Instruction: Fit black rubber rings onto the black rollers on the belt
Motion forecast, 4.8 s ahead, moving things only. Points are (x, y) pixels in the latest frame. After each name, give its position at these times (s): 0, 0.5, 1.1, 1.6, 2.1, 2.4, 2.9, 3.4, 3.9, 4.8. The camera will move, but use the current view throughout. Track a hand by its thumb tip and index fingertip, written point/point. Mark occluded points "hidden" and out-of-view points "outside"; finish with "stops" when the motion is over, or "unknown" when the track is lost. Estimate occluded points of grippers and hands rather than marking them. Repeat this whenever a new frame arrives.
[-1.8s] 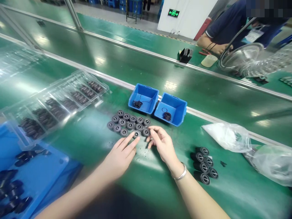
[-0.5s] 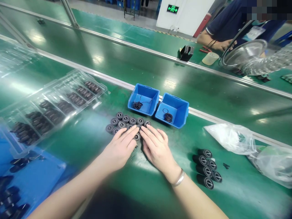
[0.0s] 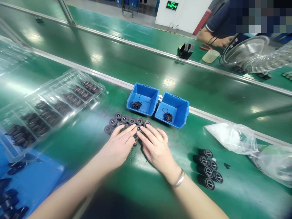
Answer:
bunch of black rubber rings: hidden hidden hidden (122, 139) (115, 154) (117, 155) (118, 156) (118, 157) (112, 152) (101, 144)
left hand: (131, 142)/(137, 140) (131, 142)/(136, 143) (130, 142)/(135, 143) (117, 139)/(123, 142) (111, 153)/(118, 153) (111, 155)/(120, 156) (112, 156)/(119, 157) (114, 154)/(120, 157) (122, 144)/(128, 144) (99, 146)/(106, 141)
right hand: (145, 143)/(138, 133) (147, 144)/(140, 133) (141, 140)/(143, 125) (143, 142)/(145, 126) (134, 153)/(129, 141) (130, 154)/(124, 141) (127, 155)/(122, 141) (130, 152)/(127, 137) (130, 148)/(128, 133) (135, 151)/(132, 138)

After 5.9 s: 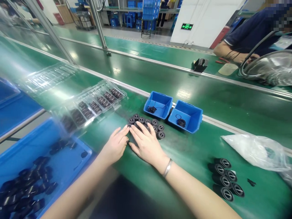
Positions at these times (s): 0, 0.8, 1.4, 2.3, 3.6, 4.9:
black roller: (226, 193) (226, 193) (226, 193) (226, 193) hidden (171, 162)
bunch of black rubber rings: (127, 141) hidden hidden (120, 135) (151, 163) hidden
left hand: (125, 142)/(129, 143) (123, 140)/(127, 141) (121, 139)/(127, 140) (118, 135)/(122, 136) (149, 160)/(154, 162) (164, 176)/(171, 175)
right hand: (131, 143)/(129, 129) (129, 142)/(128, 129) (130, 141)/(128, 129) (132, 142)/(130, 130) (176, 173)/(169, 163) (176, 159)/(178, 165)

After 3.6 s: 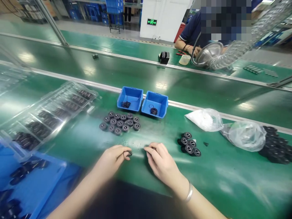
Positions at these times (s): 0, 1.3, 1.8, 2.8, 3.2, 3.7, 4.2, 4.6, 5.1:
left hand: (127, 152)/(133, 152) (141, 162)/(148, 158) (140, 162)/(146, 159) (141, 164)/(147, 163) (141, 164)/(146, 162) (140, 163)/(145, 161) (138, 161)/(144, 161) (136, 165)/(141, 164) (138, 166)/(144, 164)
right hand: (151, 155)/(144, 149) (150, 143)/(152, 147) (145, 143)/(145, 145) (150, 144)/(143, 142) (149, 143)/(143, 142) (151, 142)/(143, 140) (148, 141)/(145, 140) (146, 144)/(145, 142) (147, 143)/(145, 143)

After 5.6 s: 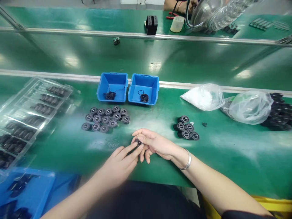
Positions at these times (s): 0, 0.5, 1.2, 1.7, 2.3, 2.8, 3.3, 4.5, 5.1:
black roller: (138, 143) (139, 144) (137, 145) (137, 146) (137, 146) (137, 146) (137, 145) (122, 134) (122, 126)
left hand: (133, 163)/(139, 160) (133, 161)/(140, 158) (128, 166)/(134, 162) (128, 167)/(134, 164) (127, 165)/(135, 161) (125, 166)/(133, 162) (130, 169)/(135, 164) (117, 156)/(123, 152) (110, 145)/(117, 142)

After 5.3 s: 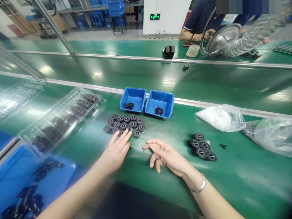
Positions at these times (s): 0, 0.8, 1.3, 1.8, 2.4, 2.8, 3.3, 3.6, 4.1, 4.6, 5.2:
black roller: (201, 153) (201, 153) (190, 157) (152, 148) (152, 148) (154, 147) (155, 149) (153, 148) stops
bunch of black rubber rings: hidden hidden (136, 159) (141, 162) (137, 155) hidden hidden hidden hidden hidden hidden
left hand: (124, 148)/(130, 147) (125, 149)/(130, 149) (134, 158)/(137, 158) (139, 160)/(146, 158) (136, 153)/(141, 151) (145, 162)/(152, 159) (144, 163)/(152, 161) (145, 163)/(150, 163) (145, 166)/(151, 166) (145, 167)/(151, 167) (142, 164)/(149, 165)
right hand: (151, 145)/(148, 144) (168, 150)/(164, 145) (186, 156)/(186, 151) (146, 167)/(146, 166) (156, 146)/(159, 152) (155, 145)/(158, 149) (152, 143)/(152, 144) (152, 143)/(150, 144) (155, 146)/(147, 144) (153, 145)/(146, 144) (150, 143)/(147, 142)

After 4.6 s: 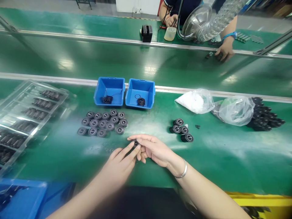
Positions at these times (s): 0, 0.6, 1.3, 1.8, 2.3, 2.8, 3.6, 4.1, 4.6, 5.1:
black roller: (136, 144) (136, 143) (136, 144) (137, 144) (136, 144) (135, 143) (109, 134) stops
black roller: (176, 129) (176, 129) (176, 129) (176, 129) (176, 129) (176, 129) (176, 129) (167, 133) (130, 148) (130, 148)
left hand: (131, 164)/(137, 161) (128, 161)/(135, 160) (129, 163)/(135, 159) (128, 165)/(136, 159) (130, 165)/(138, 158) (129, 166)/(136, 157) (105, 156)/(112, 151) (121, 158)/(126, 155) (122, 158)/(129, 154) (124, 157)/(130, 153)
right hand: (137, 139)/(129, 140) (133, 139)/(131, 137) (136, 135)/(132, 137) (137, 135)/(133, 136) (136, 137)/(133, 137) (136, 138)/(134, 136) (140, 138)/(138, 134) (164, 136)/(164, 127) (130, 163)/(130, 163) (129, 159)/(133, 162)

